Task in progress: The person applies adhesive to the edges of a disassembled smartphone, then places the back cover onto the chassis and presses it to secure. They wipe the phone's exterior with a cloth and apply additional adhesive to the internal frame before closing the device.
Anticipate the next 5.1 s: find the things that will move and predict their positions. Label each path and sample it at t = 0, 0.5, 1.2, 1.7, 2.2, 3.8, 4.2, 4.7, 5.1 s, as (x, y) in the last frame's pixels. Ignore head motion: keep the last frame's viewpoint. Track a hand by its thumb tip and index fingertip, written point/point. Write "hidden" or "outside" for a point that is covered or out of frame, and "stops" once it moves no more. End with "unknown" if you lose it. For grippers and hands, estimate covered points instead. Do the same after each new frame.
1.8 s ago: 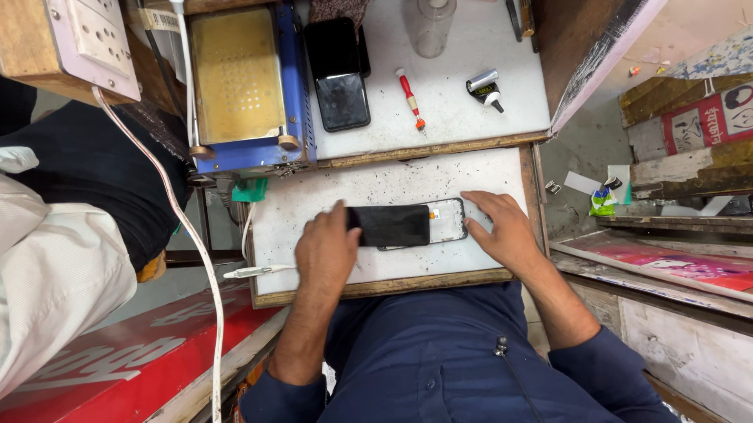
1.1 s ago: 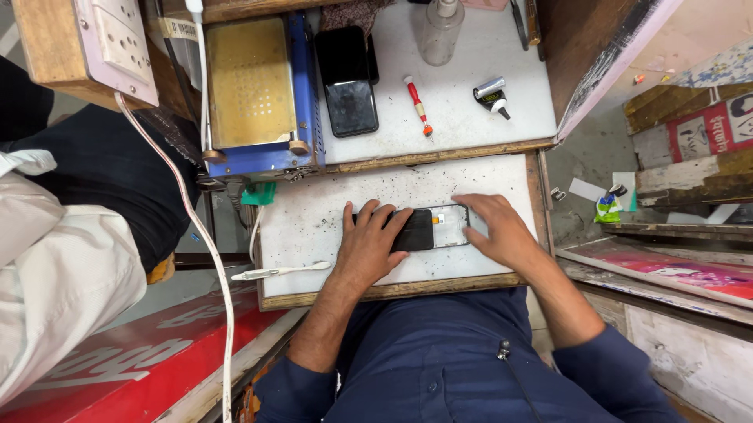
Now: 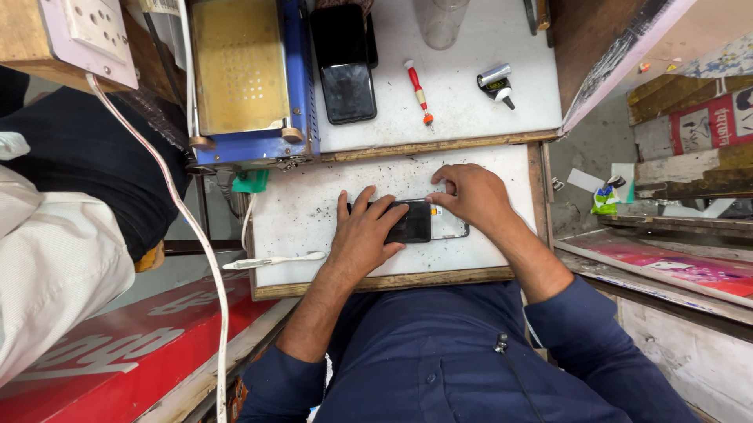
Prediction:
black phone screen panel: (391, 222) (395, 228) (385, 244) (398, 214) (409, 244) stops
phone chassis frame: (433, 220) (434, 223) (402, 250) stops
pink patterned cloth: (344, 4) hidden hidden hidden hidden outside (296, 189) (310, 244) (357, 208)
clear spray bottle: (440, 20) (440, 20) (440, 20) (440, 20) (440, 20) (440, 20) (440, 20) (426, 86) (390, 207)
left hand: (401, 251)/(404, 208) (401, 253)/(403, 210) (384, 233)/(396, 188) (297, 209)/(287, 188) (309, 198)/(303, 206) outside (288, 217)/(287, 223) (301, 216)/(295, 201) (345, 200)/(343, 175)
right hand: (430, 202)/(438, 184) (435, 199)/(441, 193) (410, 241)/(401, 189) (421, 234)/(431, 191) (456, 198)/(457, 193) (477, 191)/(466, 190) (446, 79)/(475, 28) (404, 101)/(434, 26) (379, 224)/(393, 174)

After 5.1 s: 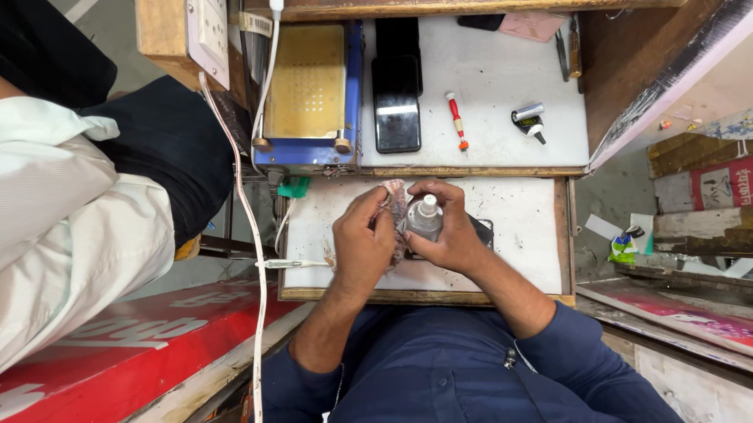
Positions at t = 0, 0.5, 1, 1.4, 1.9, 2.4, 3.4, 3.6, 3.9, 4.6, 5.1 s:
black phone screen panel: (480, 231) (480, 231) (480, 231) (480, 231) (480, 231) (480, 231) (480, 231) (480, 231) (480, 231) (480, 231) (462, 238)
phone chassis frame: (485, 239) (485, 239) (485, 239) (485, 239) (485, 239) (485, 239) (485, 239) (485, 239) (485, 239) (485, 239) (452, 244)
pink patterned cloth: (392, 217) (399, 232) (401, 236) (333, 242) (330, 284) (385, 284) (398, 280) (398, 282) (389, 281) (399, 268) (395, 269)
clear spray bottle: (424, 219) (424, 225) (427, 228) (483, 101) (505, 61) (498, 88) stops
left hand: (384, 207)/(384, 185) (398, 211)/(401, 191) (396, 214)/(402, 195) (333, 220)/(314, 207) (309, 271)/(317, 270) (390, 261)/(391, 246) (405, 257)/(407, 239) (401, 258)/(404, 241) (390, 249)/(389, 234) (401, 235)/(404, 229) (395, 237)/(399, 226)
right hand: (409, 235)/(430, 189) (413, 241)/(424, 202) (414, 241)/(425, 203) (454, 109)/(480, 70) (486, 68)/(534, 18) (421, 292)/(414, 267) (416, 302)/(420, 255) (415, 301)/(419, 253) (427, 291)/(423, 258) (481, 259)/(497, 219) (417, 236)/(396, 205)

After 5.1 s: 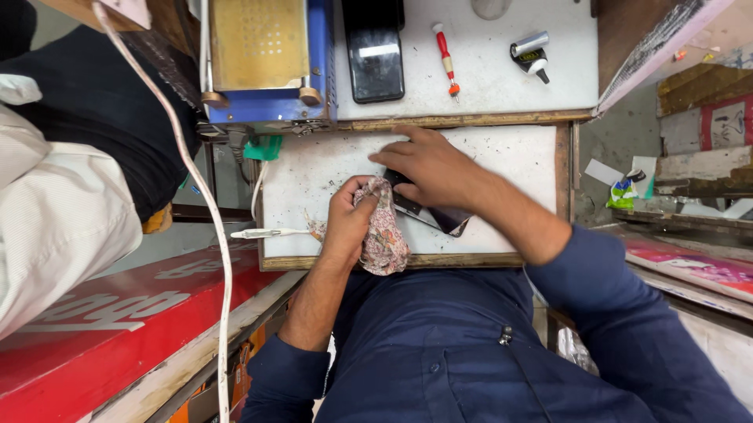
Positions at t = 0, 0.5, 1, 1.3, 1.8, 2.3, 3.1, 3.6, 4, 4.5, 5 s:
pink patterned cloth: (381, 229) (370, 237) (384, 244) (386, 243) (386, 245) (393, 244) (398, 245) (408, 240) stops
left hand: (379, 194)/(383, 183) (362, 200)/(365, 180) (385, 207)/(387, 188) (386, 211)/(388, 192) (384, 221)/(386, 201) (389, 213)/(387, 194) (391, 214)/(389, 194) (406, 228)/(391, 198) stops
right hand: (402, 194)/(378, 160) (403, 188)/(397, 180) (409, 189)/(389, 191) stops

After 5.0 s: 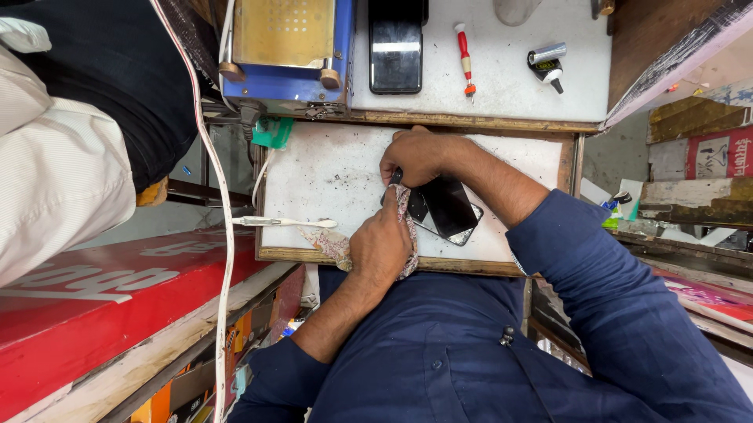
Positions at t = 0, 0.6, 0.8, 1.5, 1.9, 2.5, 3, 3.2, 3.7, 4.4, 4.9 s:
black phone screen panel: (447, 203) (447, 202) (446, 204) (447, 203) (447, 203) (449, 203) (430, 185) (435, 186) (424, 192) (460, 208) (456, 197)
pink patterned cloth: (405, 231) (407, 231) (408, 231) (408, 231) (407, 230) (367, 232) (364, 242) (374, 237) (377, 238) (378, 230) (358, 222)
left hand: (402, 223)/(388, 187) (402, 220)/(388, 186) (403, 221)/(389, 187) (405, 222)/(389, 187) (406, 222)/(389, 187) (357, 216)/(351, 186) (348, 224)/(350, 197) (361, 218)/(367, 188) (373, 211)/(371, 191) (385, 193)/(394, 174) (356, 177)/(352, 165)
right hand: (405, 184)/(391, 185) (407, 184)/(391, 185) (407, 185)/(391, 185) (405, 187)/(391, 186) (404, 186)/(392, 186) (401, 192)/(386, 188) (420, 213)/(426, 160) (429, 235)/(443, 175) (428, 226)/(448, 189) (444, 239)/(483, 201) (444, 233)/(482, 194)

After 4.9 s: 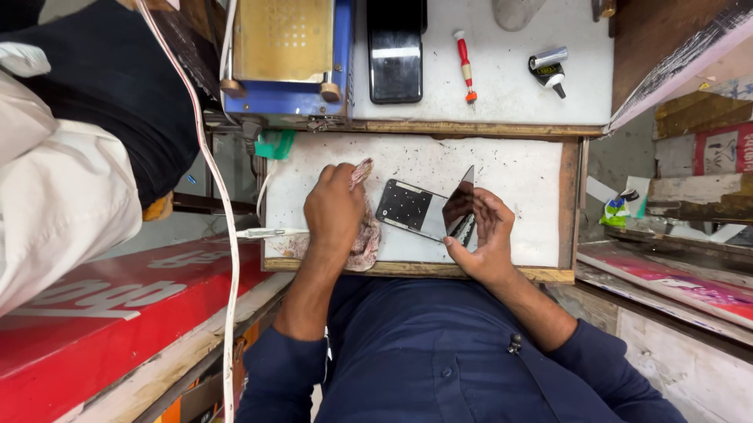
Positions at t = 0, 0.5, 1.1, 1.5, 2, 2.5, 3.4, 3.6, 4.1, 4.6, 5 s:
black phone screen panel: (460, 202) (458, 200) (452, 203) (449, 202) (448, 200) (449, 198) (445, 198) (418, 198) (388, 197) stops
phone chassis frame: (426, 211) (424, 209) (425, 211) (424, 211) (425, 209) (429, 212) (423, 210) (412, 217) (430, 214) (447, 216) (447, 215)
pink patterned cloth: (362, 229) (350, 248) (380, 248) (378, 251) (379, 245) (401, 234) (388, 254) (363, 252) (403, 252) (457, 232) (448, 232)
left hand: (359, 185)/(355, 173) (409, 243)/(417, 229) (379, 243)/(383, 224) (381, 242)/(385, 225) (378, 232)/(385, 206) (390, 220)/(396, 192) (371, 246)/(371, 215) (344, 244)/(343, 212) (392, 253)/(402, 230) (452, 253)/(467, 221) (448, 254)/(467, 222)
right hand: (448, 239)/(486, 199) (446, 238)/(482, 201) (444, 239)/(476, 203) (442, 238)/(473, 203) (441, 237)/(473, 203) (443, 234)/(475, 200) (439, 233)/(469, 198) (422, 230)/(444, 195) (426, 208)/(428, 180) (471, 254)/(481, 201) (465, 255)/(475, 201)

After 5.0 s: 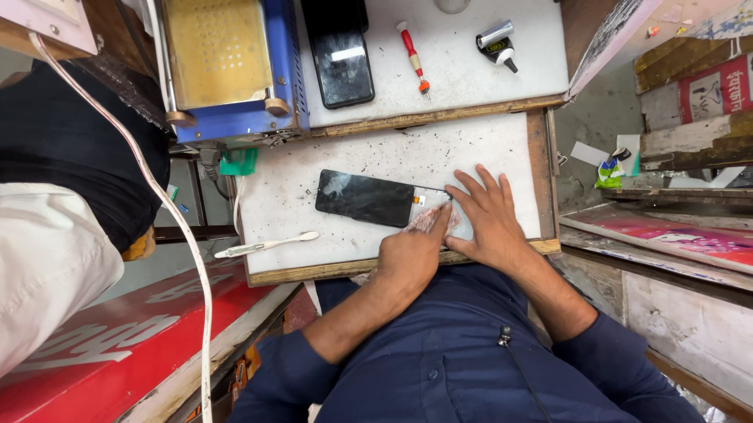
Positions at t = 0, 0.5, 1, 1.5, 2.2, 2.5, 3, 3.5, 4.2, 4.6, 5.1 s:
phone chassis frame: (418, 206) (415, 202) (415, 205) (413, 194) (413, 194) (413, 194) (413, 194) (413, 194) (414, 187) stops
pink patterned cloth: (428, 221) (430, 212) (404, 248) (426, 247) (440, 234) (418, 218) (415, 234) outside outside outside (500, 5)
black and silver glue tube: (497, 45) (497, 45) (497, 45) (497, 45) (497, 45) (497, 45) (497, 45) (497, 45) (497, 45) (494, 41) (520, 83)
left hand: (432, 243)/(445, 209) (431, 242)/(431, 193) (398, 262)/(416, 227) (428, 261)/(440, 228) (416, 245)/(425, 236) (433, 244)/(417, 217) (413, 241)/(428, 230) (367, 218)/(357, 183) (379, 222)/(379, 167) (379, 216)/(366, 170) (366, 220)/(361, 195)
right hand: (449, 241)/(450, 187) (445, 237)/(449, 185) (438, 241)/(446, 186) (456, 232)/(448, 184) (446, 226)/(436, 207) (440, 247)/(416, 225) (421, 249)/(404, 225) (537, 53)/outside (517, 121)/(523, 100) (494, 56)/outside (511, 99)/(568, 30)

